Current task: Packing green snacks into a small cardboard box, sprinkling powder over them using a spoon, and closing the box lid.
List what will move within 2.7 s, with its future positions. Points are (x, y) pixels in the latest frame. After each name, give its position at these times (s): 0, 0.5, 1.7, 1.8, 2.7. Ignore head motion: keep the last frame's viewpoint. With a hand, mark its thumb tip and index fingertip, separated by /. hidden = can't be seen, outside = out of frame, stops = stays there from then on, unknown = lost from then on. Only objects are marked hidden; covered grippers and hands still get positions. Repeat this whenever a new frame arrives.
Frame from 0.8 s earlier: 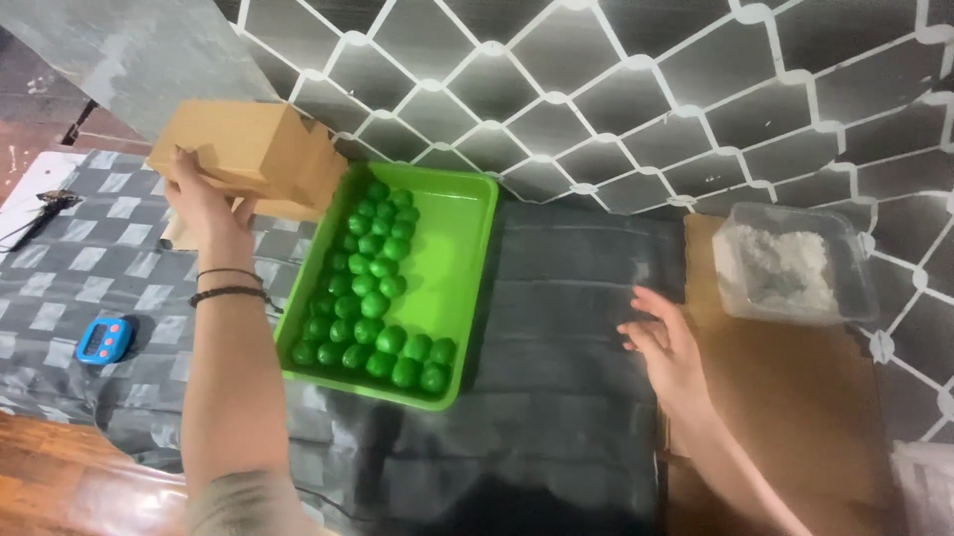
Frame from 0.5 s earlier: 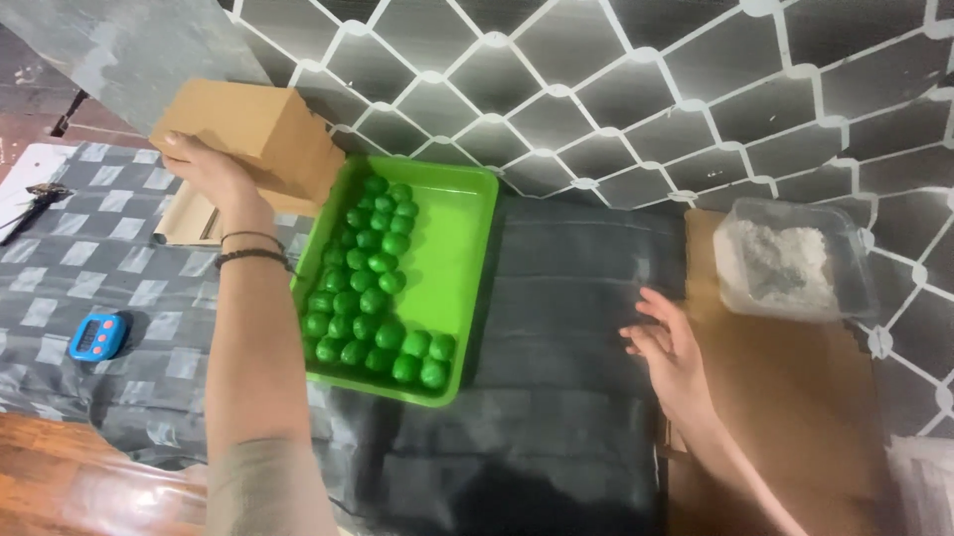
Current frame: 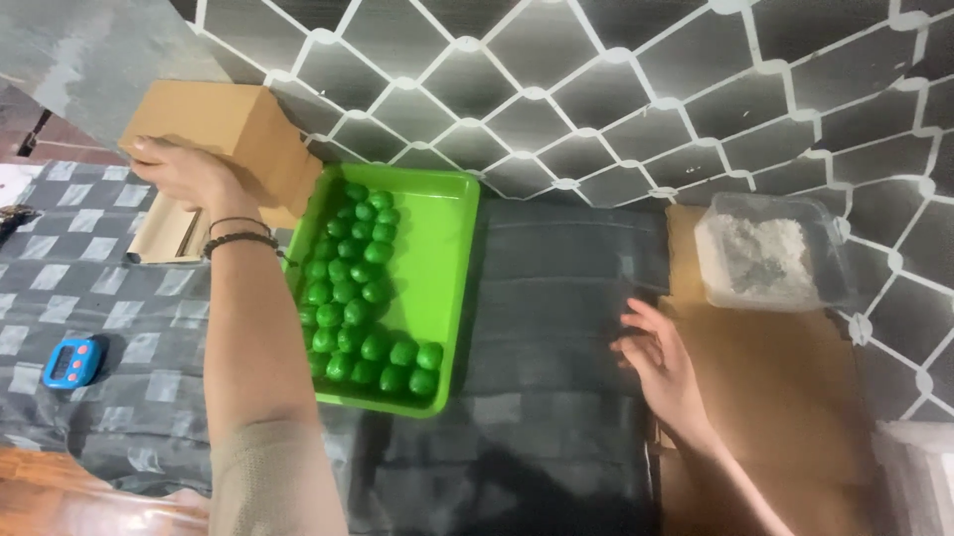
flat cardboard box blank: (763, 384) (763, 384) (792, 399) (787, 400) (726, 403)
left hand: (132, 150)/(133, 158) (136, 154)/(125, 179) (682, 431)/(689, 424) (674, 409)/(688, 412) (568, 424)/(579, 413)
right hand: (628, 342)/(630, 304) (637, 342)/(637, 306) (739, 454)/(745, 427) (761, 430)/(750, 393) (807, 323)/(801, 306)

